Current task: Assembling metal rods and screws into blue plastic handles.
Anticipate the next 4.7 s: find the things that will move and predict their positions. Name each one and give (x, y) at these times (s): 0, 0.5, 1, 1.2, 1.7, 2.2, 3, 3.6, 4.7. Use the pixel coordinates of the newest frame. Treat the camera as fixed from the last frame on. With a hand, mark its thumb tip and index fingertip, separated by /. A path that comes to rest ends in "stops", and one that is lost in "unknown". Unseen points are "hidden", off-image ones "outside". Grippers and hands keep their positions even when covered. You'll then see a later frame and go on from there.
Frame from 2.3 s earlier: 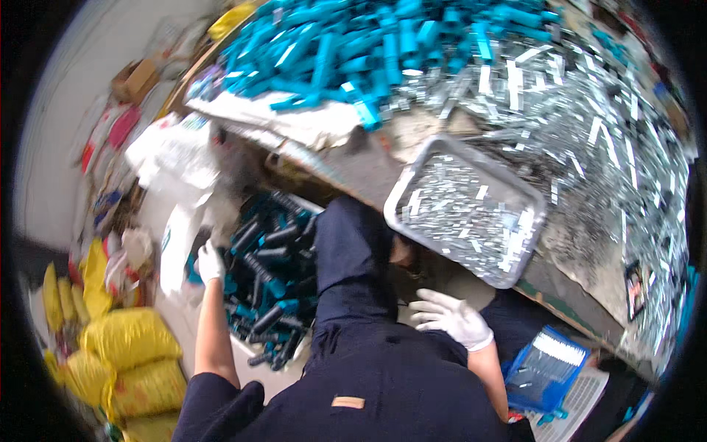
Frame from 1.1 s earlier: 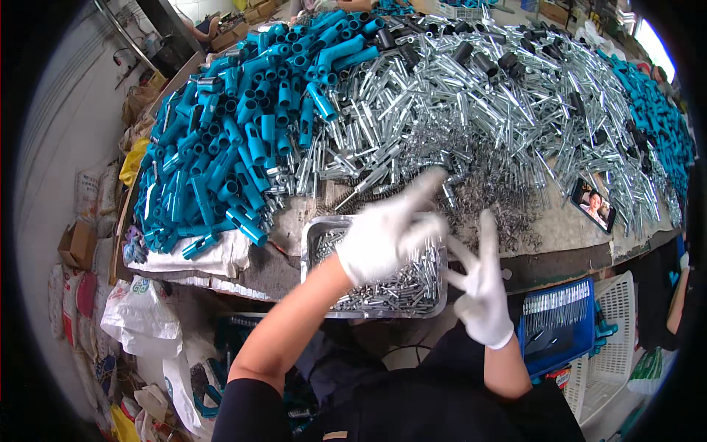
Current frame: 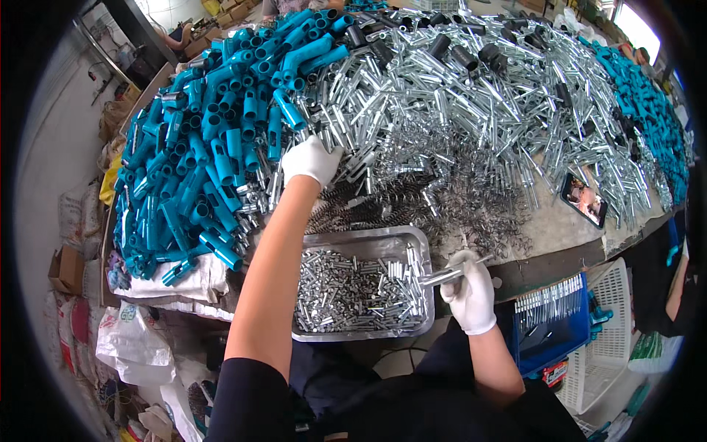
silver metal tube: (324, 141) (386, 313) (375, 331) (348, 291) (348, 285) (358, 310) (389, 345) (342, 286) (354, 289)
slim metal rod: (455, 272) (446, 287) (405, 337) (384, 313) hidden hidden hidden hidden hidden
left hand: (335, 150)/(314, 153) (377, 328)/(374, 303) (380, 342)/(383, 324) (352, 311)/(343, 278) (346, 299)/(344, 291) (345, 325)/(349, 314) (396, 357)/(391, 327) (350, 295)/(345, 299) (358, 299)/(355, 302)
right hand: (472, 258)/(456, 260) (462, 275)/(437, 276) (409, 343)/(384, 302) (394, 327)/(390, 328) (416, 215)/(438, 199) (403, 312)/(402, 278) (416, 354)/(412, 333) (545, 296)/(542, 296) (568, 311)/(563, 310)

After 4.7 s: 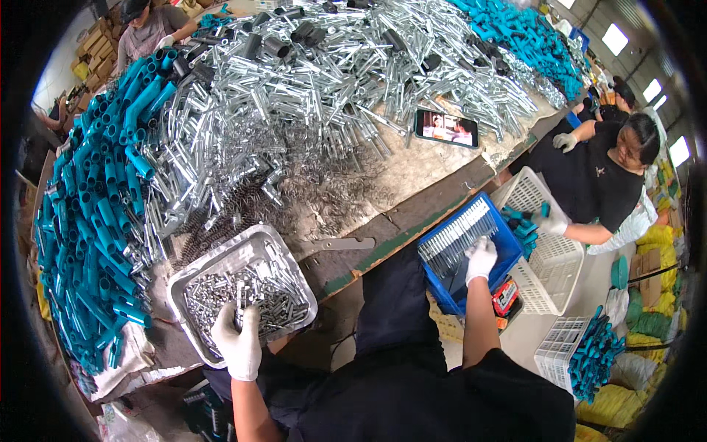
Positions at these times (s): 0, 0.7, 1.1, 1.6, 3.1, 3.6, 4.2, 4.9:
silver metal tube: (241, 303) (274, 330) (279, 334) (270, 319) (267, 297) (256, 288) (252, 289) (247, 290)
thin metal needle pin: hidden (304, 292) (305, 299) (332, 261) (283, 269) hidden hidden hidden
blue slotted plastic sleeve: (135, 316) (135, 316) (135, 316) (135, 316) (135, 316) (135, 316) (123, 310) (249, 303)
left hand: (248, 310)/(248, 314) (286, 331)/(279, 343) (286, 336)/(272, 337) (259, 335)/(265, 333) (252, 314)/(261, 324) (250, 302)/(257, 300) (255, 308)/(255, 288) (241, 310)/(251, 319)
right hand: (484, 236)/(478, 238) (301, 307)/(293, 299) (309, 287)/(298, 291) (372, 229)/(355, 233) (294, 257)/(283, 246) (181, 233)/(184, 198) (142, 321)/(141, 293) (267, 333)/(253, 301)

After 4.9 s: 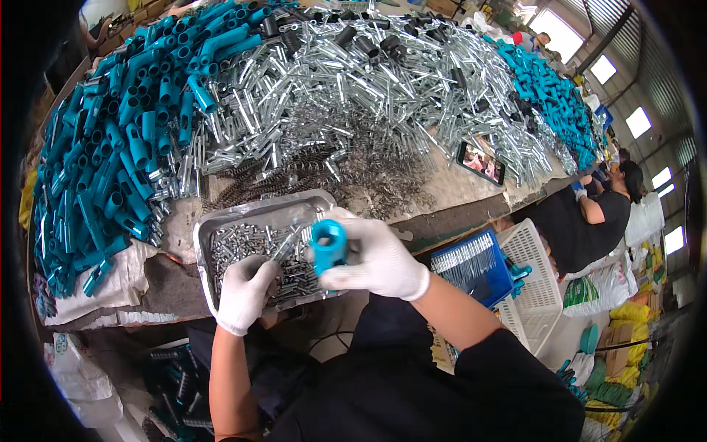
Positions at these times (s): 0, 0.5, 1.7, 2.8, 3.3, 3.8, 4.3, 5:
silver metal tube: (283, 250) (311, 282) hidden hidden hidden hidden (354, 298) (354, 309)
blue slotted plastic sleeve: (328, 246) (389, 249) (295, 274) (281, 254) (292, 250) (312, 240) (343, 234) (324, 252)
left hand: (271, 268)/(276, 280) (298, 297)/(298, 304) (286, 298)/(282, 279) (282, 277)/(277, 262) (294, 270)/(279, 249) (306, 272)/(303, 261) (281, 256)/(277, 251) (272, 259)/(271, 255)
right hand: (323, 286)/(314, 252) (405, 236)/(404, 233) (319, 257)/(323, 246) (296, 261)/(298, 259) (301, 253)/(306, 251) (315, 249)/(298, 236) (362, 223)/(329, 227) (339, 251)/(318, 249)

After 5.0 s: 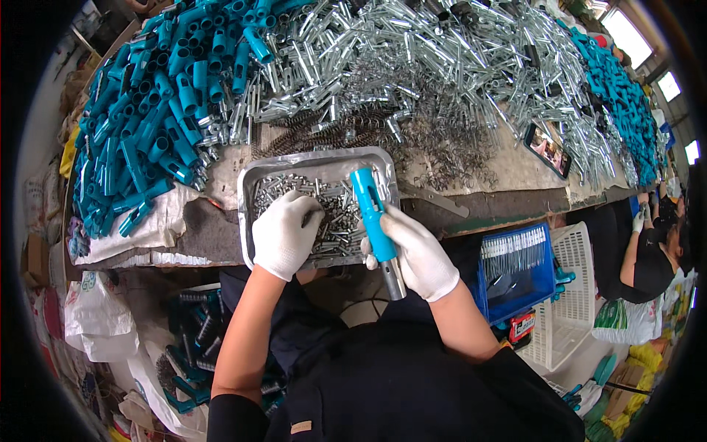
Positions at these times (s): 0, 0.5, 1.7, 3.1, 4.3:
silver metal tube: (392, 280) (391, 279) (474, 254) (388, 284) (381, 296)
blue slotted plastic sleeve: (372, 214) (370, 217) (488, 195) (361, 221) (351, 232)
small silver screw: (310, 213) (308, 198) (400, 175) (306, 208) hidden
left hand: (318, 215)/(317, 211) (302, 207)/(302, 198) (394, 181)/(389, 173) (310, 215)/(305, 212) (350, 243)/(341, 227)
right hand: (389, 216)/(367, 211) (380, 221)/(362, 213) (499, 198)/(482, 190) (370, 224)/(351, 217) (361, 246)/(346, 204)

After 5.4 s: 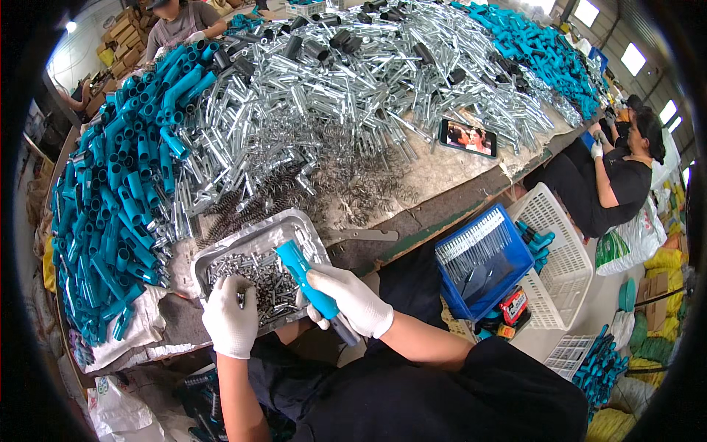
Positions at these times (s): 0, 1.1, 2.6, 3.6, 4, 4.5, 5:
silver metal tube: (345, 330) (347, 351) (374, 278) (376, 286) (377, 289) hidden hidden
blue slotted plastic sleeve: (306, 280) (300, 294) (353, 228) (349, 231) (347, 232) (324, 237) (325, 246)
black plastic collar: hidden hidden (241, 75) (304, 167) (343, 223) (323, 236) (323, 242)
dark coil spring: hidden hidden hidden hidden (229, 201) (262, 211) (302, 222)
left hand: (250, 291)/(247, 290) (296, 301)/(295, 293) (245, 76)/(236, 72) (295, 265)/(285, 278) (232, 202)/(229, 203) (225, 196)/(221, 191) (294, 213)/(301, 210)
right hand: (310, 275)/(297, 279) (316, 279)/(286, 304) (365, 217)/(344, 240) (308, 307)/(297, 275) (342, 234)/(334, 234) (324, 252)/(321, 244) (321, 258)/(321, 248)

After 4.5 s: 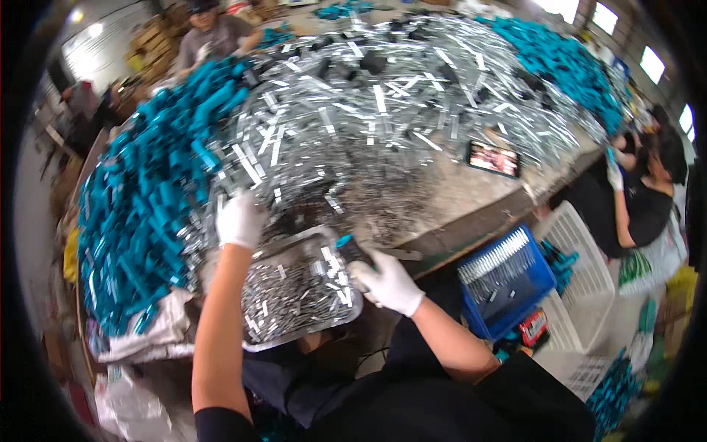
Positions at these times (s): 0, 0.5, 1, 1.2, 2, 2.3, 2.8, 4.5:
blue slotted plastic sleeve: (353, 254) (354, 263) (374, 264) (362, 265) (381, 265) (386, 262) (372, 261) (323, 298)
black plastic collar: (353, 253) (353, 259) (374, 262) (362, 264) (382, 262) (386, 258) (370, 257) (320, 296)
dark coil spring: (296, 226) (333, 240) hidden hidden hidden hidden hidden hidden
blue angled handle with black grip: hidden hidden hidden hidden hidden (147, 169) (237, 192) (280, 270)
left hand: (260, 208)/(257, 203) (326, 231)/(334, 228) (353, 231)/(356, 207) (190, 148)/(194, 131) (126, 161)/(111, 170) (170, 174)/(155, 183) (258, 199)/(268, 197) (299, 241)/(256, 250)
right hand: (353, 268)/(351, 260) (349, 274)/(351, 264) (365, 278)/(367, 266) (355, 278)/(363, 258) (380, 271)/(374, 267) (386, 266)/(378, 263) (369, 271)/(366, 265) (316, 318)/(330, 302)

